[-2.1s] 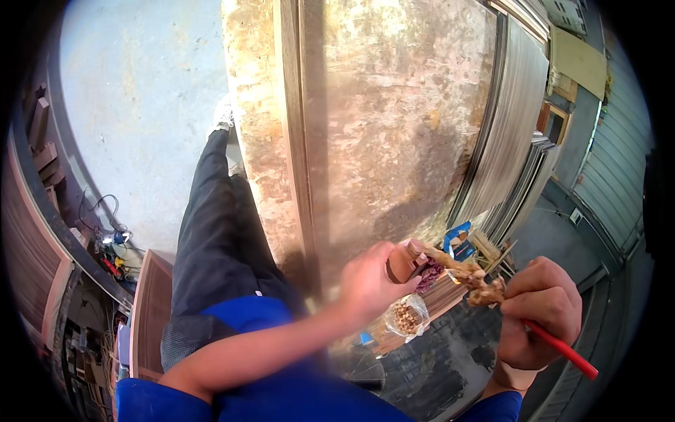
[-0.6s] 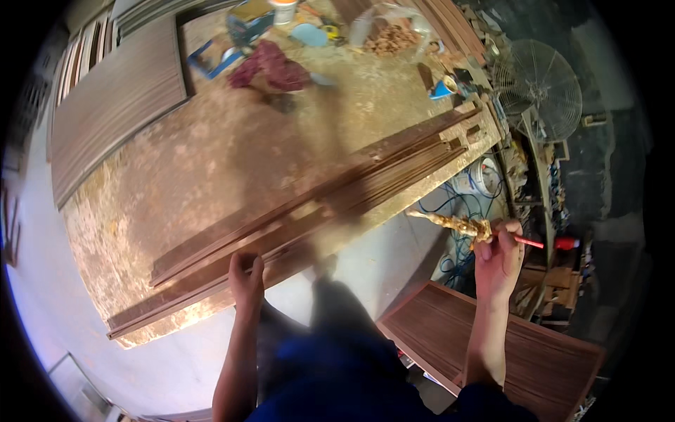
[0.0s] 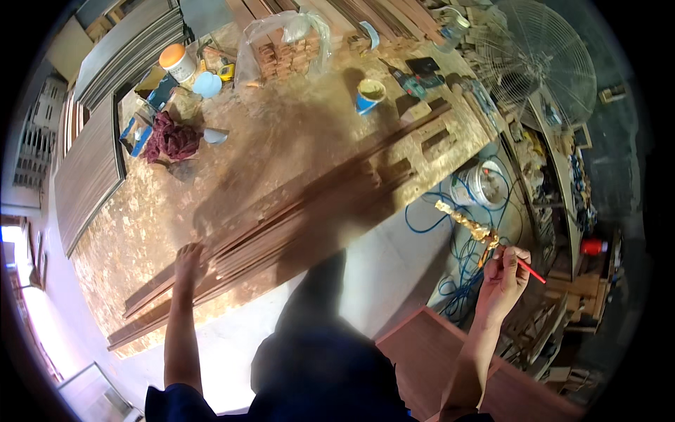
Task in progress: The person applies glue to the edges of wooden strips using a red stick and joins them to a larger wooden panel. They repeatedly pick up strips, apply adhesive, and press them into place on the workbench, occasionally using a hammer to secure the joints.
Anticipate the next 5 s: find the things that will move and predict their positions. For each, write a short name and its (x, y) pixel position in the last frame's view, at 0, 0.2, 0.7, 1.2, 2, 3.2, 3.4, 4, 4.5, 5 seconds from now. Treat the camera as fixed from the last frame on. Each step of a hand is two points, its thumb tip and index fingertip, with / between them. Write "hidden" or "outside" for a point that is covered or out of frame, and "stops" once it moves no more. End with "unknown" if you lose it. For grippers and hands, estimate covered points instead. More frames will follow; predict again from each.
red glue stick with crusted tip: (488, 238) (493, 185) (444, 102) (448, 92) (444, 86) (444, 87) (437, 83) (435, 67) (412, 88) (385, 96)
long grooved wooden rail: (295, 200) (299, 206) (309, 199) stops
knotted clear plastic bag of white pieces: (290, 37) (290, 37) (290, 37) (303, 30) (304, 60) (308, 100) (308, 90) stops
short wooden strip with tenon ends: hidden hidden hidden outside outside outside outside (368, 1) (299, 138) (282, 156)
left hand: (204, 263)/(203, 246) (204, 268)/(203, 259) (294, 60)/(283, 72) (317, 63)/(294, 65) (314, 82)/(306, 92) (282, 96)/(281, 93) (289, 27)/(273, 26) (340, 67)/(321, 82) (285, 163)/(286, 172) (285, 163)/(289, 170)
right hand: (513, 249)/(511, 253) (513, 187)/(512, 192) (461, 99)/(463, 102) (459, 85)/(462, 90) (453, 80)/(456, 83) (454, 79)/(457, 84) (448, 75)/(451, 81) (448, 61)/(445, 62) (423, 74)/(424, 74) (391, 78)/(396, 79)

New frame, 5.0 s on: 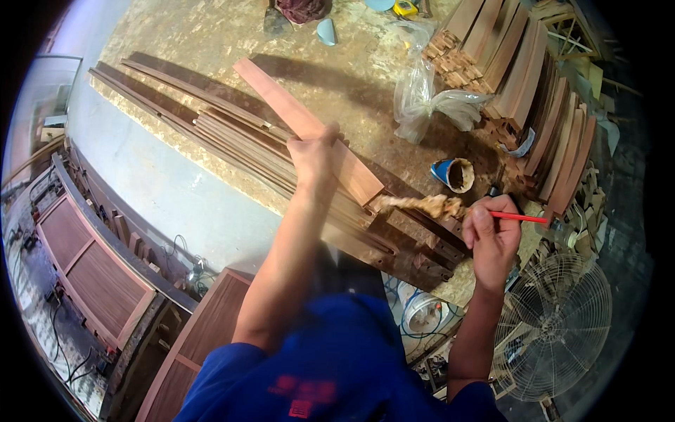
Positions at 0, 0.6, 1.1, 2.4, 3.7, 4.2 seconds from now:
red glue stick with crusted tip: (456, 208) (455, 199) (463, 182) (479, 188) hidden (467, 167)
short wooden strip with tenon ends: (310, 132) (308, 135) (309, 140) (336, 120) (174, 83) (117, 101)
wooden-handled mallet: hidden hidden hidden hidden (483, 252) (485, 291)
left hand: (333, 123)/(329, 129) (330, 116)/(327, 124) (327, 115)/(325, 122) (367, 116)/(364, 126) (173, 97)/(183, 80) (192, 97)/(180, 93)
right hand: (480, 208)/(481, 213) (478, 186)/(482, 197) (491, 170)/(493, 181) (508, 170)/(511, 190) (464, 282)/(473, 276) (457, 299)/(456, 299)

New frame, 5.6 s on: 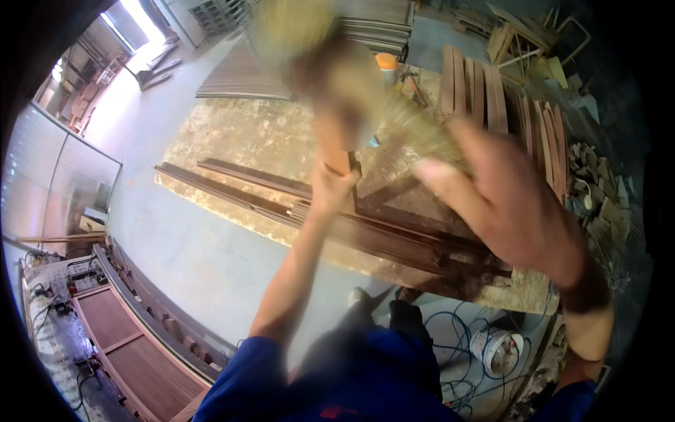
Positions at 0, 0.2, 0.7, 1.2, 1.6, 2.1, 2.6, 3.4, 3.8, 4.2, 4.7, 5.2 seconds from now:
knotted clear plastic bag of white pieces: (443, 160) (443, 160) (443, 160) (443, 160) (457, 165) (454, 154) (448, 166) (487, 154) (482, 93) (482, 82) stops
short wooden strip with tenon ends: (335, 148) (320, 162) (326, 167) (319, 189) stops
wooden-handled mallet: (359, 84) (430, 96) (396, 131) (519, 304) (539, 267) (539, 267) (539, 267) (539, 267) (539, 267) (539, 267) hidden hidden
left hand: (360, 161)/(344, 143) (348, 165)/(332, 148) (343, 174)/(333, 176) (406, 209)/(399, 197) (436, 184)/(440, 180) (432, 195)/(434, 191) (398, 161)/(402, 161) (400, 146)/(399, 153) (410, 175)/(403, 174) (408, 233)/(401, 227) (359, 285)/(353, 279) (214, 232)/(214, 227)
right hand: (441, 163)/(443, 140) (392, 160)/(400, 129) (454, 208)/(470, 191) (504, 326)/(506, 328) (544, 276)/(546, 274) (467, 157)/(464, 155) (427, 176)/(431, 183) (503, 164)/(502, 165) (490, 77)/(487, 79) (502, 56)/(503, 54) (432, 269)/(430, 270) (274, 207)/(275, 203)

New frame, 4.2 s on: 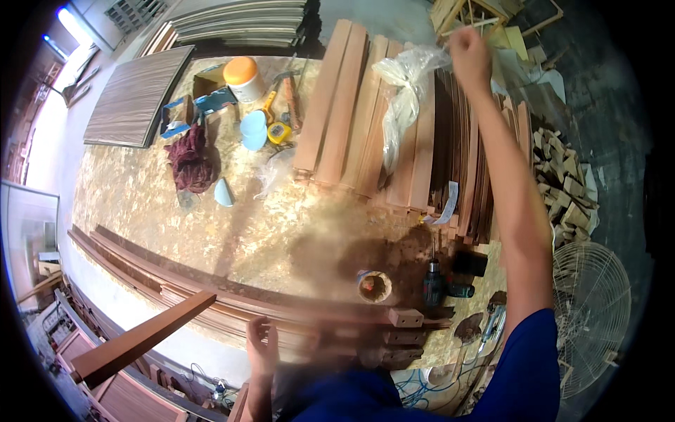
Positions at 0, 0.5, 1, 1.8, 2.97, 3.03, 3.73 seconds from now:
long wood-grain panel: (135, 98) (135, 98) (135, 98) (135, 105) (94, 200) (86, 205) (101, 184)
left hand: (273, 330)/(266, 320) (234, 373)/(229, 365) (110, 328)/(109, 322) (83, 157)/(81, 155) (46, 188)/(46, 198) (42, 189)/(39, 201) (34, 172)/(38, 178)
right hand: (449, 39)/(452, 36) (296, 379)/(295, 379) (141, 304)/(141, 299) (169, 140)/(184, 130) (94, 230)/(103, 241) (84, 240)/(90, 253) (35, 195)/(37, 188)

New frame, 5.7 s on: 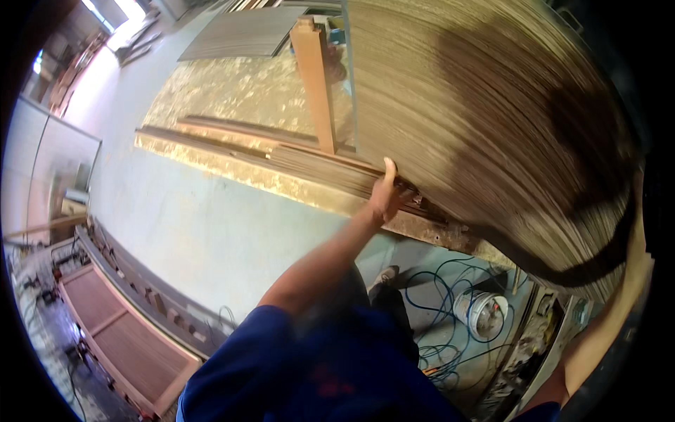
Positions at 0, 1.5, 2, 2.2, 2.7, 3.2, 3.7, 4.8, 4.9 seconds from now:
long wood-grain panel: (496, 127) (458, 110) (451, 118) (445, 121) (441, 116) (427, 131) stops
shorter wood-grain panel: (243, 34) (243, 34) (243, 34) (243, 34) (243, 34) (243, 34) (243, 34) (233, 44) (231, 45)
left hand: (388, 155)/(408, 167) (264, 29)/(278, 35) (260, 27)/(270, 31) (251, 31)/(256, 29) (290, 42)/(301, 35) (254, 173)/(259, 170) (165, 139)/(171, 142) (202, 74)/(203, 77) (198, 78)/(198, 81)

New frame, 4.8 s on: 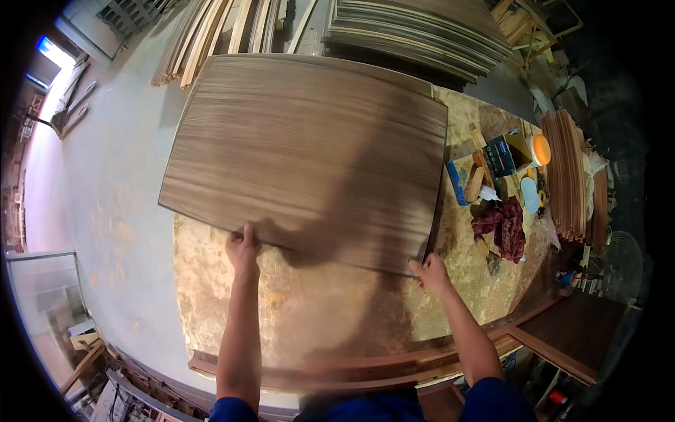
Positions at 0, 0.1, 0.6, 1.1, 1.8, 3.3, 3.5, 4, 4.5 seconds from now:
shorter wood-grain panel: (311, 158) (315, 167) (318, 206) (325, 233) (393, 358) (503, 398) (510, 398) (473, 421) (453, 351)
left hand: (248, 224)/(249, 227) (248, 240)/(248, 242) (172, 241)/(163, 240) (150, 242)/(162, 245) (104, 336)/(106, 299) outside outside outside/(230, 410) outside/(252, 392)
right hand: (411, 263)/(427, 267) (410, 279)/(424, 283) (438, 222)/(449, 219) (462, 233)/(457, 243) (549, 381)/(583, 336) unknown

